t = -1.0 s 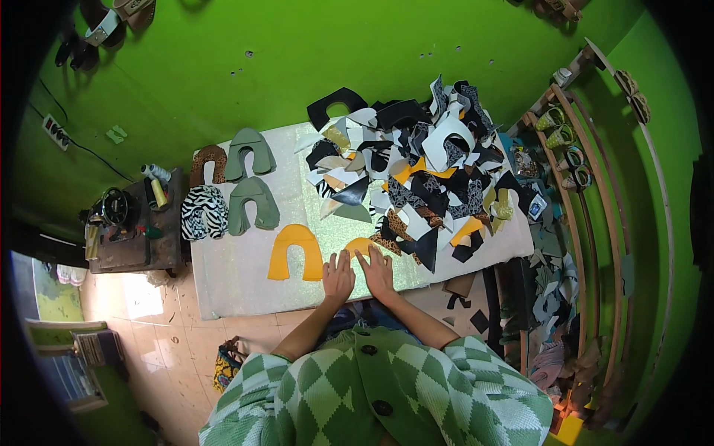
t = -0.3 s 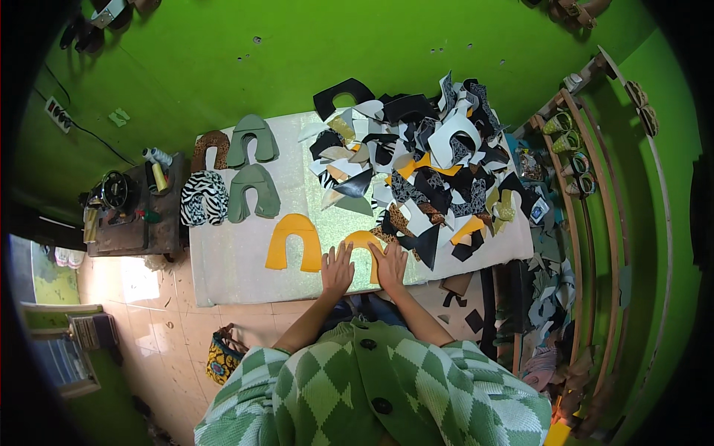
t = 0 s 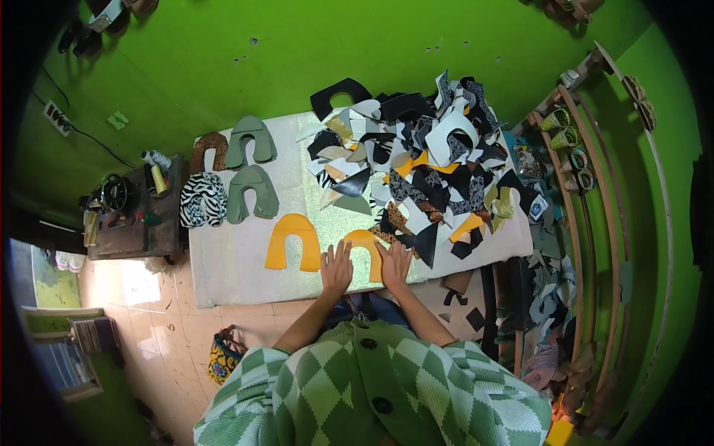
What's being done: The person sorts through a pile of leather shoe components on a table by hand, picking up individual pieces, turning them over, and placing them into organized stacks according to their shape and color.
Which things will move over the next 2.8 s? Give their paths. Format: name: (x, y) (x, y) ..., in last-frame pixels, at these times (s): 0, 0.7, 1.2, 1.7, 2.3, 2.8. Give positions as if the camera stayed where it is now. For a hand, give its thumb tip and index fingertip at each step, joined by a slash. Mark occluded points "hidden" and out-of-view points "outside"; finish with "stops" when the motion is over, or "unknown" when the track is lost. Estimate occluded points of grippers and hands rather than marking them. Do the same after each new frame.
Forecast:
yellow U-shaped leather piece: (361, 240) (361, 240) (360, 239) (330, 234) (297, 225) (295, 225)
left hand: (349, 261)/(347, 241) (351, 260)/(350, 240) (343, 243)/(336, 237) (313, 235)/(307, 232) (281, 227)/(275, 224) (293, 249)/(288, 229)
right hand: (386, 252)/(377, 241) (387, 254)/(378, 245) (374, 243)/(379, 237) (345, 235)/(345, 236) (313, 229)/(317, 226) (309, 250)/(302, 230)

